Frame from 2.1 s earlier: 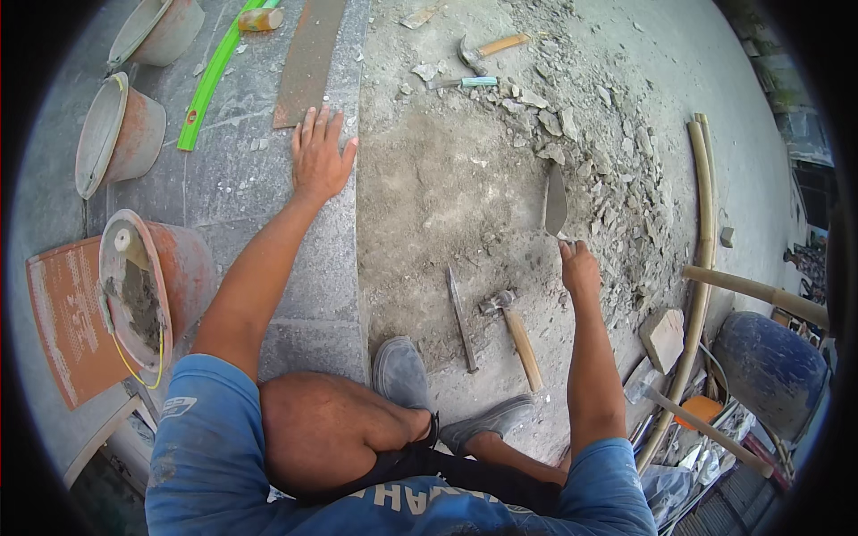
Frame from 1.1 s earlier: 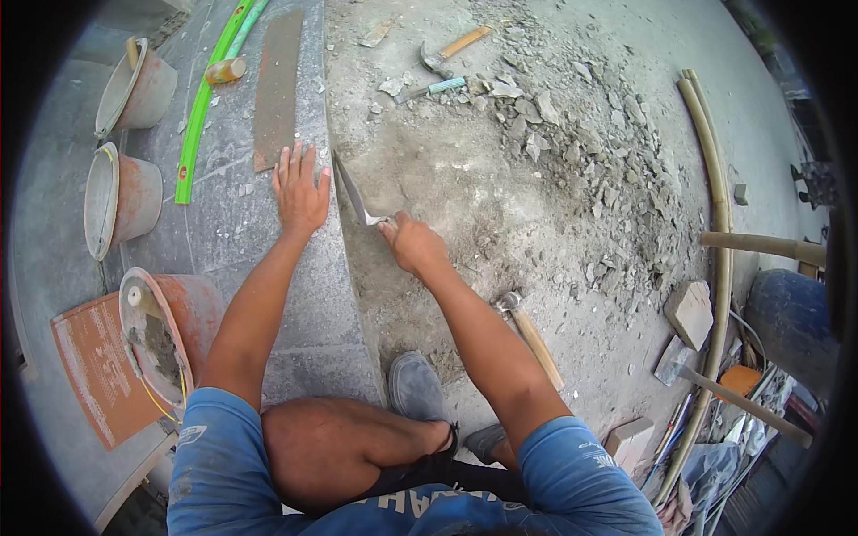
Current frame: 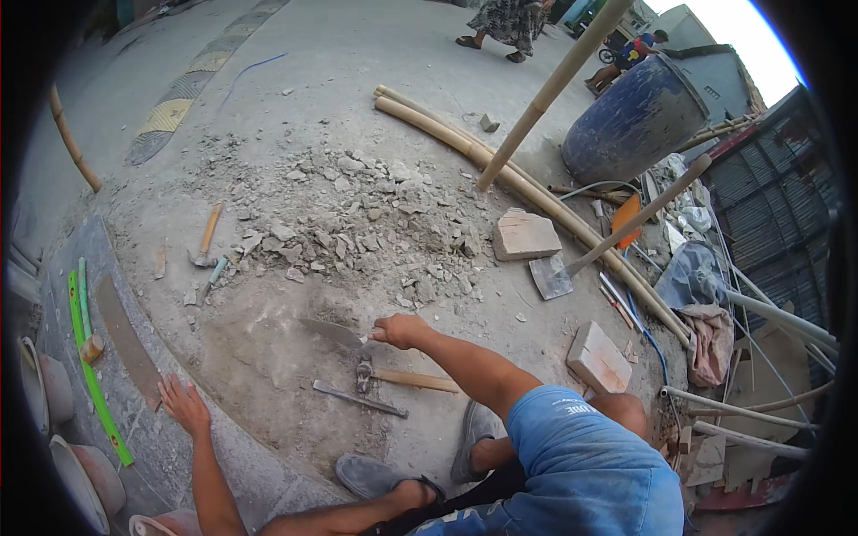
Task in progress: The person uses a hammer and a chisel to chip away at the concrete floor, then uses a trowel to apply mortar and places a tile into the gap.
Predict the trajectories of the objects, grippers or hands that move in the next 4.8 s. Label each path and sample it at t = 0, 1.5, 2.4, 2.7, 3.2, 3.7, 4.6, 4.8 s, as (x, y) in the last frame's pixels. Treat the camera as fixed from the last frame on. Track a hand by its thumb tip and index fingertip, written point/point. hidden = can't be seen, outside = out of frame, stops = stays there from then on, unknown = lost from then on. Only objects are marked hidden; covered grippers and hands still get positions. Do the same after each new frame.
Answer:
pointed trowel with wooden handle: (343, 336) (258, 427) (307, 337) (333, 315) (334, 278) stops
long narrow gray tile: (126, 344) (126, 344) (126, 344) (123, 336) (114, 335) (230, 361) (210, 378) (211, 375)
left hand: (187, 382)/(171, 372) (238, 461)/(210, 448) (174, 389)/(146, 395) (172, 373)/(138, 380) (143, 358)/(140, 364) (305, 464)/(296, 419) (284, 448)/(246, 429) (282, 447)/(246, 428)
right hand: (372, 335)/(382, 327) (283, 429)/(295, 426) (324, 354)/(334, 340) (361, 333)/(362, 310) (344, 335)/(349, 312) (235, 370)/(242, 333) (211, 401)/(218, 380) (213, 401)/(217, 382)

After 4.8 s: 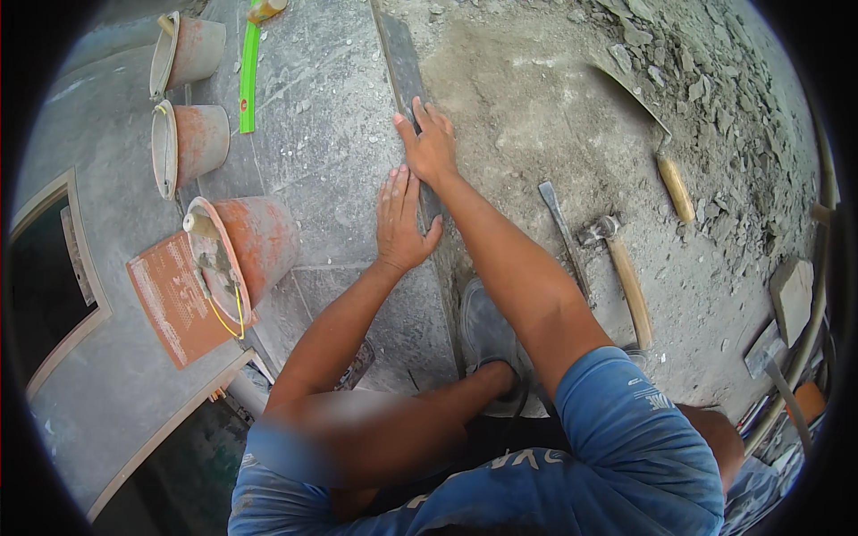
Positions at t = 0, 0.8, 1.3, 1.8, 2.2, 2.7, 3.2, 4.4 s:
long narrow gray tile: (412, 91) (410, 98) (410, 109) (408, 103) (410, 107) (409, 109) (433, 104) (343, 227)
right hand: (394, 119)/(417, 100) (399, 145)/(412, 121) (397, 142)/(412, 122) (397, 148)/(415, 128) (395, 148)/(411, 127) (395, 151)/(413, 124) (419, 138)/(435, 108) (562, 243)/(583, 220)

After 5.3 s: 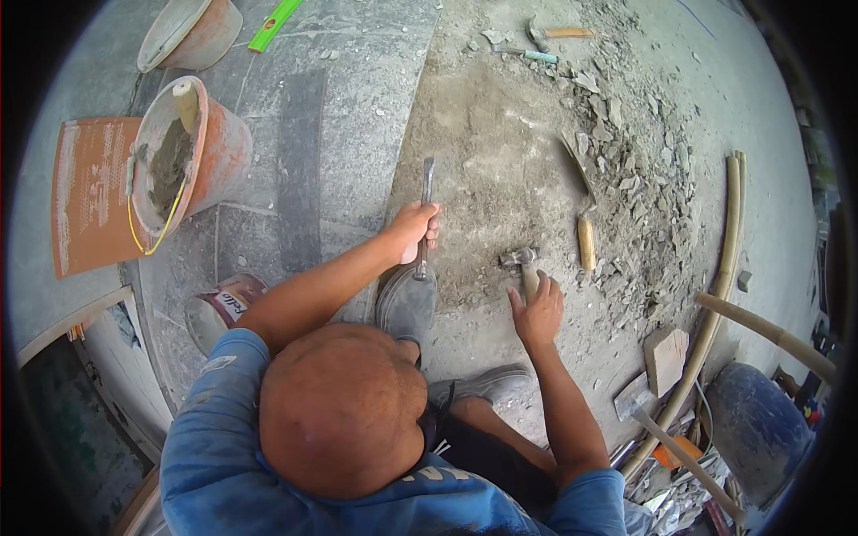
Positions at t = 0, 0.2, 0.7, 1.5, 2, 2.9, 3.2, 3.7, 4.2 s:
steel chisel: (425, 218) (425, 263) (426, 265) (412, 264) (406, 249) (424, 260) (427, 254) (433, 254) (432, 248)
ball-peen hammer with wooden handle: (530, 281) (533, 284) (583, 292) (614, 247) (620, 309) (549, 365) (474, 332) (491, 357) (488, 348)
left hand: (439, 203)/(440, 213) (440, 250)/(434, 258) (434, 245)/(435, 258) (406, 271)/(421, 246) (408, 248)/(410, 234) (466, 253)/(442, 257) (473, 250)/(450, 255) (476, 248)/(451, 254) (475, 240)/(452, 247)
right hand: (513, 289)/(541, 271) (519, 308)/(543, 293) (543, 305)/(543, 288) (603, 276)/(608, 271) (608, 335)/(612, 325) (480, 382)/(504, 364) (459, 368)/(469, 363) (472, 383)/(474, 383) (475, 373)/(479, 371)

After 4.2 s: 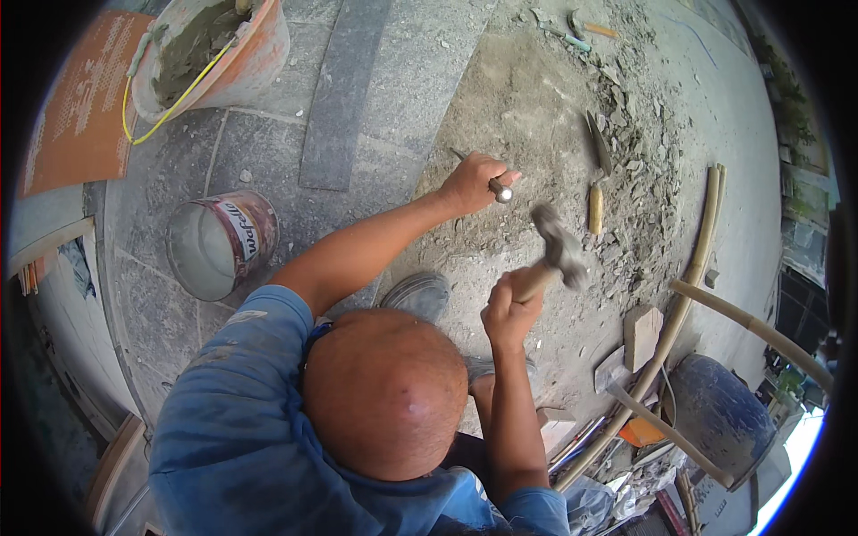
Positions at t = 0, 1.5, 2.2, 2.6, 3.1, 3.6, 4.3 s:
steel chisel: (481, 176) (462, 196) (454, 182) (463, 186) (460, 186) (460, 175) (465, 174)
ball-peen hammer with wooden handle: (536, 277) (646, 304) (660, 320) (506, 273) (510, 264) (495, 268) (575, 322)
left hand: (513, 179)/(487, 184) (496, 210)/(471, 209) (493, 187)/(466, 192) (505, 198)/(476, 201) (499, 190)/(474, 193) (503, 188)/(475, 189) (499, 180)/(473, 179)
right hand: (538, 296)/(540, 294) (594, 297)/(598, 294) (600, 313)/(604, 310) (493, 291)/(493, 290) (491, 286)/(493, 285) (486, 290)/(486, 293) (536, 297)/(544, 297)

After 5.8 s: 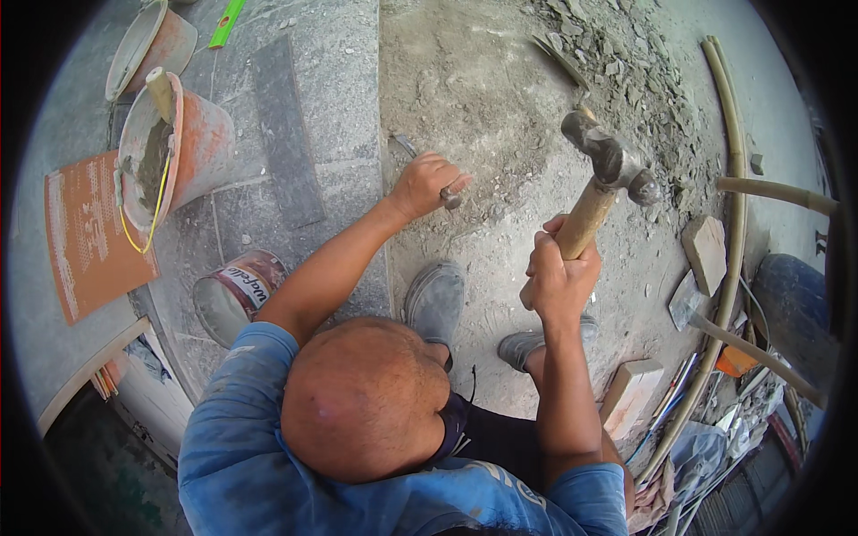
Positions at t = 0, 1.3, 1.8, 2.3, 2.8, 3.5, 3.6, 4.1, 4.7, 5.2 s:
steel chisel: (425, 170) (428, 166) (460, 142) (439, 136) (468, 123) (452, 124) (455, 123) (461, 123) (464, 118) (459, 125)
ball-peen hammer with wooden handle: (587, 217) (642, 206) (664, 159) (537, 181) (573, 174) (674, 150) (733, 190) (713, 176) (657, 179) (721, 155)
left hand: (470, 180)/(446, 184) (456, 194)/(446, 185) (490, 152)/(486, 147) (485, 130)/(463, 137) (499, 114)/(478, 128) (485, 105)/(468, 120) (486, 106)/(470, 121) (499, 117)/(482, 124) (495, 115)/(480, 117) (493, 120)/(481, 125)
right hand: (545, 237)/(544, 233) (621, 225)/(620, 219) (630, 180)/(627, 171) (540, 208)/(538, 205) (564, 193)/(563, 187) (619, 164)/(621, 160) (668, 161)/(679, 159) (652, 160)/(659, 151) (609, 168)/(611, 166) (679, 148)/(679, 137)

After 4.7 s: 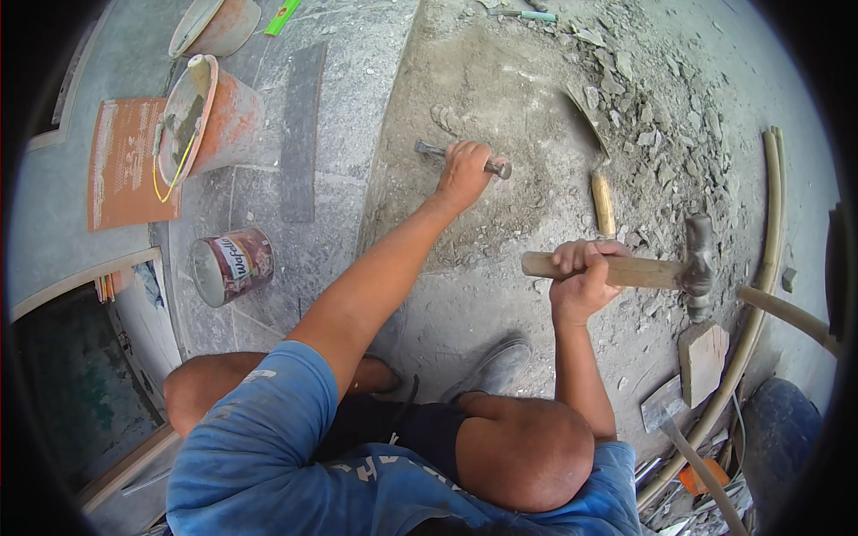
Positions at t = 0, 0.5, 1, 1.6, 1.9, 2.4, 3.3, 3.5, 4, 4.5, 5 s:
steel chisel: (464, 159) (452, 166) (439, 155) (439, 161) (436, 159) (441, 159) (443, 145) (441, 151) (482, 180) (494, 169) (460, 90)
ball-peen hammer with wooden handle: (635, 272) (711, 263) (653, 233) (701, 269) (522, 218) (549, 219) (513, 203) (598, 206) (622, 226) (605, 240) (633, 205)
left hand: (496, 162)/(480, 161) (487, 167)/(474, 170) (478, 144)/(460, 154) (473, 151)/(454, 163) (470, 147)/(452, 159) (474, 157)/(461, 164) (485, 147)/(478, 148) (482, 145)/(466, 152) (516, 182)/(495, 190) (542, 185)/(512, 187) (503, 89)/(482, 96)
right hand: (582, 247)/(586, 244) (656, 243)/(662, 230) (580, 235)/(580, 230) (635, 236)/(644, 228) (506, 244)/(503, 244) (519, 248)/(518, 247) (508, 232)/(507, 233) (551, 224)/(550, 222) (576, 234)/(577, 230) (579, 255)/(581, 248) (582, 208)/(583, 204)

